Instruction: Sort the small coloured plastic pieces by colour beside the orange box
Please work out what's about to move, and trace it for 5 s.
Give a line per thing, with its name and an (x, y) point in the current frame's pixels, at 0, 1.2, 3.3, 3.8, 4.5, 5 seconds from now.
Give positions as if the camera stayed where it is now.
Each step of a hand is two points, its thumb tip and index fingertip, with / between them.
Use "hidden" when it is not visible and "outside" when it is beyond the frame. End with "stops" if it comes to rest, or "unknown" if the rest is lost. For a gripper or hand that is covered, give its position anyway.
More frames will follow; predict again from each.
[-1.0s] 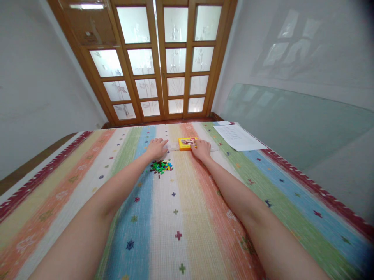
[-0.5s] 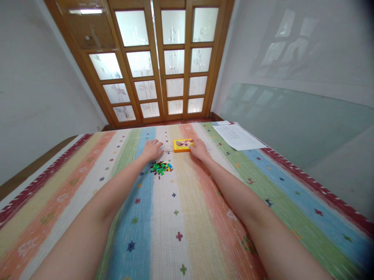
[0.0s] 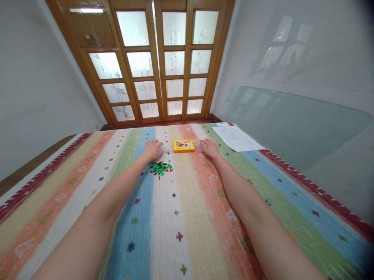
orange-yellow box with picture: (183, 145) (184, 145) (137, 147) (132, 148) stops
clear plastic tray: (166, 146) (166, 146) (111, 149) (105, 151) stops
clear plastic lid: hidden (200, 146) (154, 145) stops
left hand: (163, 151)/(163, 145) (163, 151)/(163, 143) (104, 155)/(101, 147) (108, 161)/(108, 158) (168, 176)/(163, 159) (171, 165)/(168, 162)

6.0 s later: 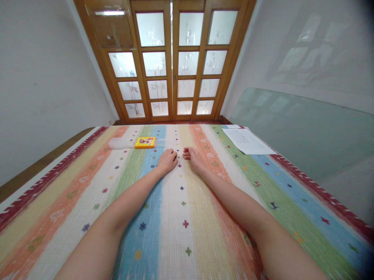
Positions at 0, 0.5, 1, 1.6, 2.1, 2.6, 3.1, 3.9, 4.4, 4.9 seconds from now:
pile of small coloured plastic pieces: hidden hidden hidden hidden (135, 159) (141, 158) (141, 153) (139, 153) (135, 156) (135, 156)
left hand: (176, 158)/(177, 159) (174, 159)/(176, 159) (166, 159)/(166, 161) (147, 157)/(146, 158) (141, 160)/(139, 152) (147, 156)/(146, 155) (146, 154)/(145, 154) (143, 150)/(142, 152) (116, 145)/(115, 143) (115, 145)/(108, 142)
right hand: (189, 147)/(185, 150) (188, 148)/(184, 151) (187, 148)/(184, 152) (187, 149)/(183, 153) (185, 149)/(182, 153) (185, 150)/(182, 154) (184, 150)/(181, 154) (179, 154)/(177, 157) (164, 151)/(165, 143) (163, 152)/(164, 144)

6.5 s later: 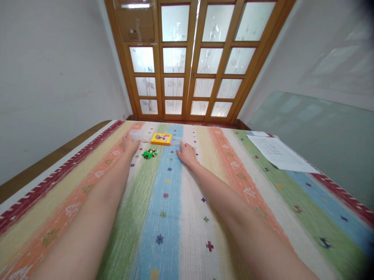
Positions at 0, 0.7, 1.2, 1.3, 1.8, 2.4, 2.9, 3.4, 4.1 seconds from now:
left hand: (140, 141)/(130, 132) (158, 155)/(153, 145) (159, 152)/(158, 151) (158, 151)/(158, 151) (164, 154)/(165, 153) (185, 180)/(185, 168) (186, 182)/(184, 169) (188, 184)/(187, 170) (189, 187)/(189, 171)
right hand: (178, 150)/(181, 142) (182, 148)/(184, 141) (198, 169)/(194, 162) (198, 174)/(194, 166) (197, 176)/(194, 170) (203, 181)/(200, 173) stops

